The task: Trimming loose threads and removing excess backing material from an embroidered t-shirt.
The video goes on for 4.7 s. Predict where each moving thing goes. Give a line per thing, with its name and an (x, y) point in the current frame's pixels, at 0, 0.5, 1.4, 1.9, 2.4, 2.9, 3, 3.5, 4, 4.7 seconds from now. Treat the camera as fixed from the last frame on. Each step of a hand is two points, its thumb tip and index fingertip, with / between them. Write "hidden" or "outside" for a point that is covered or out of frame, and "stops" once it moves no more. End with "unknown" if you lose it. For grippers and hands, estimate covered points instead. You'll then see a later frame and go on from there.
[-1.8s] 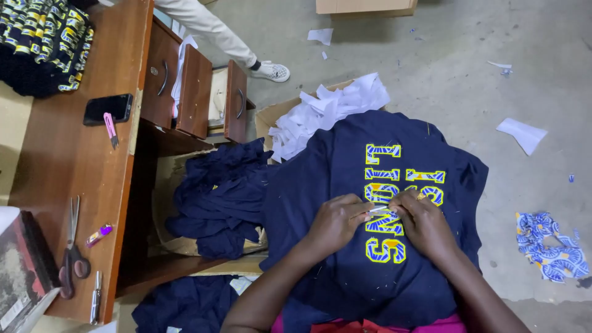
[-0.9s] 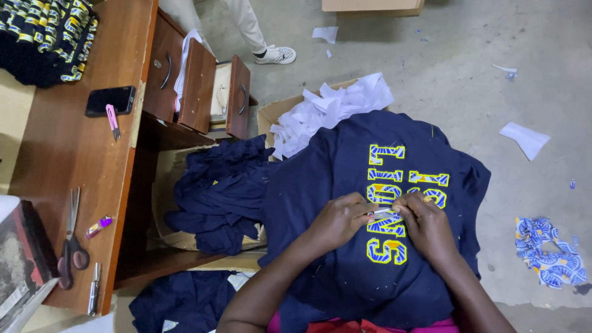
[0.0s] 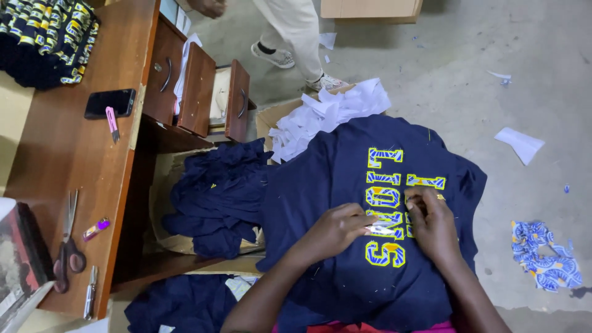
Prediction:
small red-handled thread snips: (376, 227) (368, 228) (366, 201) (372, 201) (375, 199) (356, 199) (347, 196) (358, 195) (354, 191) (345, 182)
left hand: (370, 231)/(375, 222) (364, 234)/(370, 224) (361, 207)/(365, 197) (366, 203)/(371, 198) (371, 202)/(375, 198) (350, 203)/(355, 193) (341, 202)/(346, 191) (353, 201)/(357, 191) (350, 196)/(353, 190) (342, 190)/(343, 179)
right hand: (409, 203)/(407, 195) (378, 198)/(378, 196) (383, 193)/(384, 195) (383, 193)/(384, 195) (385, 190)/(388, 194) (383, 195)/(385, 191) (378, 204)/(380, 193) (379, 189)/(381, 190) (385, 186)/(388, 190) (401, 183)/(398, 182)

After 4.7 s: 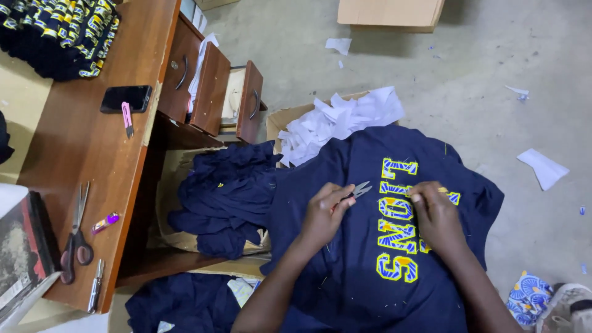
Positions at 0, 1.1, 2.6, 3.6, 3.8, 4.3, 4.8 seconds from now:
small red-handled thread snips: (357, 191) (377, 212) (364, 206) (370, 209) (376, 210) (379, 208) (363, 219)
left hand: (353, 200)/(355, 188) (370, 213)/(374, 209) (358, 211)/(362, 202) (363, 214)/(369, 206) (370, 214)/(374, 206) (372, 212)/(377, 204) (355, 223)/(361, 214)
right hand: (414, 195)/(411, 194) (395, 207)/(395, 211) (380, 199)/(382, 198) (395, 209)/(393, 207) (394, 208)/(395, 207) (394, 204)/(395, 205) (389, 225)/(387, 222)

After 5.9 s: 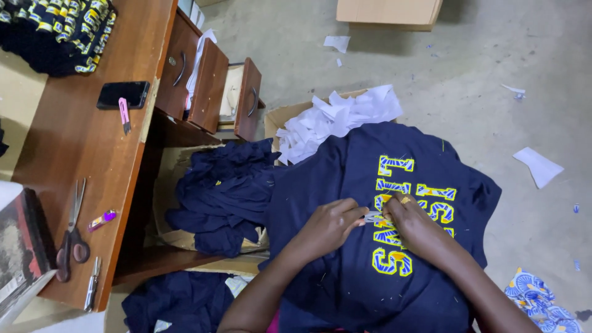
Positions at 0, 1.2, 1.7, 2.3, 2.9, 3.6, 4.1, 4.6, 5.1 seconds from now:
small red-handled thread snips: (370, 217) (357, 223) (367, 227) (357, 216) (364, 231) (377, 238) (382, 258) (390, 256) (395, 253)
left hand: (364, 221)/(368, 213) (356, 234)/(359, 214) (364, 231)/(366, 223) (355, 223)/(356, 213) (359, 235)/(365, 225) (371, 247)/(375, 230) (376, 262)/(381, 254) (383, 264)/(388, 250) (389, 263)/(394, 248)
right hand: (388, 216)/(388, 216) (382, 226)/(382, 224) (390, 221)/(391, 223) (384, 220)/(387, 220) (384, 213)/(384, 218) (389, 292)/(386, 278) (394, 293)/(392, 284) stops

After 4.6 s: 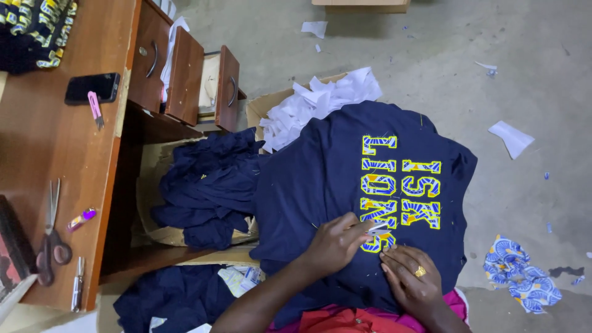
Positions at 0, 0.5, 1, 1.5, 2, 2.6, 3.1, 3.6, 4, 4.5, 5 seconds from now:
small red-handled thread snips: (376, 229) (379, 227) (377, 222) (376, 220) (382, 281) (366, 263) (365, 264) (369, 265) (370, 253) (358, 144) (366, 156)
left hand: (369, 237)/(373, 225) (374, 236)/(378, 222) (372, 231)/(374, 214) (371, 230)/(374, 217) (371, 292)/(391, 309) (373, 277)/(390, 288) (376, 271)/(391, 268) (384, 278)/(398, 280) (384, 268)/(396, 278) (363, 158)/(354, 133) (362, 163)/(369, 151)
right hand: (384, 265)/(382, 257) (382, 264)/(381, 257) (382, 264)/(381, 257) (382, 264)/(380, 257) (442, 186)/(453, 204) (448, 185)/(460, 169) (443, 97)/(440, 80) (433, 113)/(437, 87) (388, 152)/(385, 151) (392, 143)/(393, 139) (385, 150)/(390, 151)

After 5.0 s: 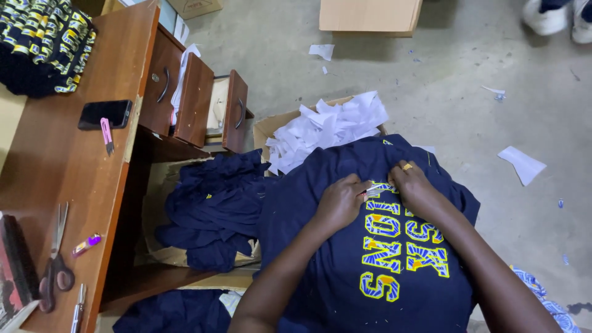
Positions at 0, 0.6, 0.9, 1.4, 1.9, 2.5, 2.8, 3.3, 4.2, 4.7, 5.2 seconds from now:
small red-handled thread snips: (370, 189) (374, 185) (376, 185) (376, 187) (362, 173) (363, 185) (363, 183) (366, 186) (356, 178) stops
left hand: (365, 196)/(373, 184) (369, 192)/(378, 180) (368, 192)/(377, 180) (368, 191)/(378, 184) (358, 179)/(360, 167) (358, 191)/(366, 180) (357, 191)/(365, 180) (361, 193)/(369, 184) (352, 185)/(355, 173) stops
right hand: (390, 182)/(394, 183) (395, 179)/(396, 178) (392, 182)/(392, 182) (392, 180)/(394, 181) (388, 178)/(388, 172) (382, 182)/(385, 181) (383, 180)/(387, 181) (381, 182)/(384, 181) (374, 182)/(375, 179) (376, 175)/(379, 177) (371, 183)/(373, 181)

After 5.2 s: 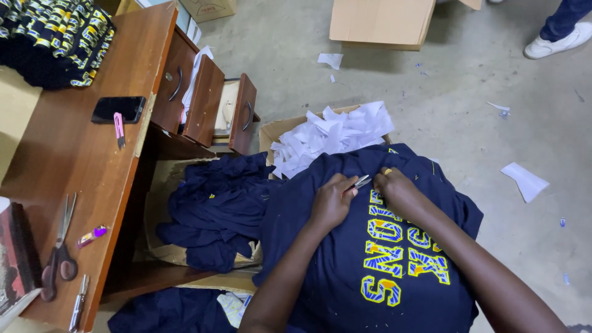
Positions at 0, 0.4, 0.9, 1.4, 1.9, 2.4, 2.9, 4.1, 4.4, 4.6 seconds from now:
small red-handled thread snips: (360, 182) (363, 188) (357, 190) (359, 226) (367, 233) (355, 241) (351, 241) (360, 246) (360, 245) (355, 244)
left hand: (356, 190)/(358, 178) (359, 195)/(365, 183) (345, 198)/(349, 174) (356, 236)/(360, 219) (361, 235)/(370, 231) (348, 246)/(354, 236) (344, 246)/(352, 236) (352, 246)/(357, 245) (352, 244)/(360, 245) (349, 248)/(351, 243)
right hand: (376, 189)/(377, 188) (392, 176)/(391, 177) (453, 261)/(445, 254) (384, 229)/(382, 228) (384, 228)/(382, 231) (379, 239)/(377, 239) (381, 244)/(375, 242) (376, 240)/(376, 239) (375, 240)/(374, 240) (403, 222)/(400, 226)

